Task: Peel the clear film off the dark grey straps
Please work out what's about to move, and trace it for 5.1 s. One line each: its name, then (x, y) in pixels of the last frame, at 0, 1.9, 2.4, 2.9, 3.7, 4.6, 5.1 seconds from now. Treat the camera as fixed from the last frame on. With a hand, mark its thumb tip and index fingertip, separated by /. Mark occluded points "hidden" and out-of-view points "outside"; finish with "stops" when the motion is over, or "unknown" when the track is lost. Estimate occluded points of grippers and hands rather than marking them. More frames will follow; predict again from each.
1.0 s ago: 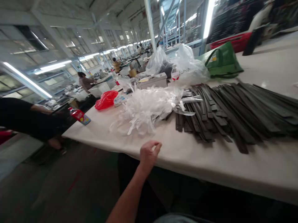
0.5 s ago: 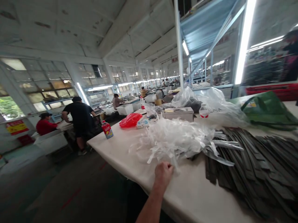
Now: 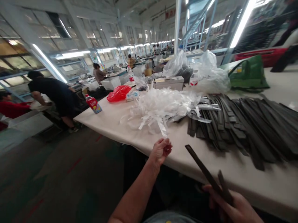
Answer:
dark grey strap: (215, 185) (182, 150) (176, 148) (189, 172) outside hidden hidden
clear film sleeve: (162, 128) (181, 149) (178, 151) (181, 165) outside hidden hidden
clear film sleeve: hidden hidden hidden hidden hidden (165, 120) (169, 130)
left hand: (169, 138)/(167, 141) (185, 148)/(187, 149) (177, 144)/(180, 147) (178, 148)/(180, 151) (189, 165)/(188, 167) (170, 127)/(169, 129) (182, 153)/(183, 153)

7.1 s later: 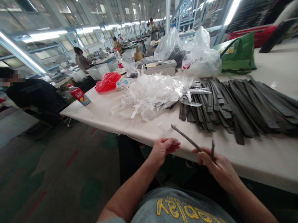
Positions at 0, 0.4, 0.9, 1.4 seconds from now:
dark grey strap: (201, 151) (207, 165) (202, 160) (200, 158)
clear film sleeve: (164, 131) (159, 126) stops
left hand: (175, 138)/(177, 142) (168, 130)/(169, 134) (168, 130)/(169, 132) (164, 129)/(167, 132)
right hand: (198, 152)/(196, 158) (208, 171)/(209, 169) (205, 166)/(205, 164) (202, 163)/(202, 162)

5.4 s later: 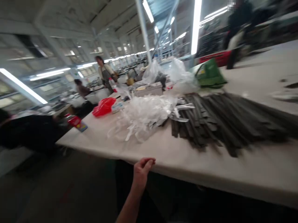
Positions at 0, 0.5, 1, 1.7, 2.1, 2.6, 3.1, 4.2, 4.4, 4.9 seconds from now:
dark grey strap: hidden hidden (207, 189) (174, 165) (171, 155) (185, 171) (177, 180) (187, 177) (185, 184) (176, 188)
clear film sleeve: hidden (125, 136) (135, 144) (163, 159) (166, 166) (158, 161) (154, 154) (156, 159) (148, 150) (151, 151)
left hand: (150, 161)/(151, 160) (126, 141)/(123, 137) (137, 153)/(137, 154) (156, 184)/(155, 188) (159, 179)/(167, 176) (158, 167)/(158, 170) (161, 166)/(159, 169) (169, 174)/(171, 178) (159, 162)/(160, 166) (163, 164)/(165, 166)

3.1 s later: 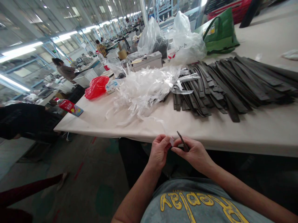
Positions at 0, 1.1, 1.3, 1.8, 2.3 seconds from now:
dark grey strap: (185, 147) (196, 143) (194, 150) (185, 154) (180, 145)
clear film sleeve: (161, 127) (163, 131) (155, 123) (158, 123) (178, 140)
left hand: (169, 137)/(167, 140) (178, 142)/(179, 146) (167, 133)/(167, 136) (172, 134)/(174, 136) (176, 140)/(178, 140)
right hand: (173, 148)/(175, 148) (181, 137)/(181, 142) (181, 147)/(181, 155) (173, 150)/(175, 160) (186, 153)/(184, 160)

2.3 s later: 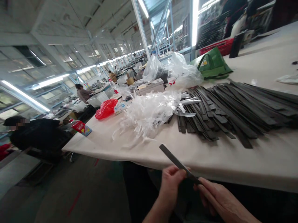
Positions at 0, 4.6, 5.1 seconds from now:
bunch of dark grey straps: hidden outside (255, 60)
clear film sleeve: hidden (289, 80) (238, 75)
right hand: (197, 185)/(196, 196) (290, 76)/(291, 79) (239, 76)/(241, 76)

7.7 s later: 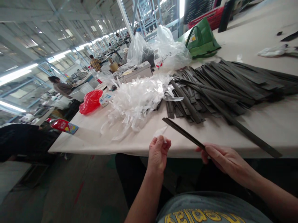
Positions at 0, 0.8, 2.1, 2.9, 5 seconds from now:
pair of dark grey straps: (201, 146) (209, 162) (194, 155) (189, 153) hidden
clear film sleeve: (161, 132) (161, 129) (165, 141) (177, 149) hidden
left hand: (162, 135)/(162, 139) (159, 134)/(160, 136) (159, 137)/(160, 134) (166, 141)/(165, 137) (180, 101)/(179, 103)
right hand: (205, 148)/(199, 155) (210, 167)/(207, 163) (190, 158)/(190, 161) (189, 157)/(188, 159) (253, 138)/(239, 142)

